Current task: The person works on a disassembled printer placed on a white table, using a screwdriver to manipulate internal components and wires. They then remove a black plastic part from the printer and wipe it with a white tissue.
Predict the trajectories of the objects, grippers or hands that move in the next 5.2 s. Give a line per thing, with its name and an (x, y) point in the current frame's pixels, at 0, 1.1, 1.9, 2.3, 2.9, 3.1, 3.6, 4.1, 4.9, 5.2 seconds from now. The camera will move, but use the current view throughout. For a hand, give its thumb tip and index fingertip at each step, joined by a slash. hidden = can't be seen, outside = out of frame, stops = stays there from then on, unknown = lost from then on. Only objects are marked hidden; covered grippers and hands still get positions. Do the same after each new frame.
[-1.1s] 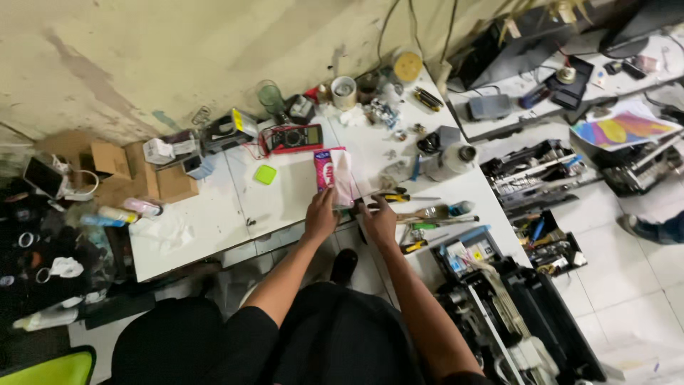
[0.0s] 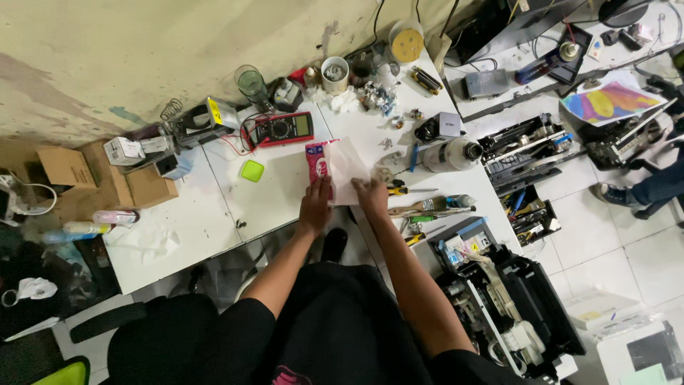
white tissue: (347, 171) (541, 318) outside outside outside outside outside outside (560, 363) (537, 371)
left hand: (326, 208)/(329, 176) (522, 296)/(534, 276) outside outside outside outside outside outside/(590, 377) (569, 337)/(568, 330) (549, 365)/(552, 370)
right hand: (349, 178)/(359, 185) (588, 321)/(611, 305) outside outside outside outside outside outside (562, 374)/(558, 371) (539, 355)/(538, 358)

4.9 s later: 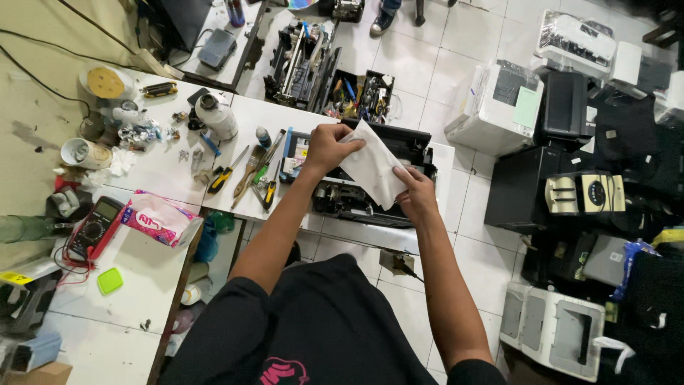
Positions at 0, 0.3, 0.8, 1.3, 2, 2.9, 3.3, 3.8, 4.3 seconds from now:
white tissue: (373, 164) (383, 183) (391, 173) (375, 164) (366, 169) (361, 175) (360, 185) (383, 234) (387, 216)
small bottle with blue label: (263, 136) (263, 136) (263, 136) (263, 136) (263, 136) (263, 136) (263, 136) (267, 143) (292, 158)
left hand: (362, 144)/(357, 140) (380, 172)/(381, 172) (385, 191)/(386, 182) (367, 160)/(362, 153) (359, 158)/(357, 153) (357, 170)/(354, 162) (327, 170)/(318, 164) (277, 146)/(263, 134) (306, 163)/(297, 150)
right hand: (393, 168)/(396, 169) (392, 172)/(395, 174) (393, 165)/(393, 165) (402, 160)/(399, 159) (392, 159)/(388, 159) (369, 167)/(372, 159) (363, 181)/(365, 179) (389, 233)/(394, 229) (393, 216)/(397, 213)

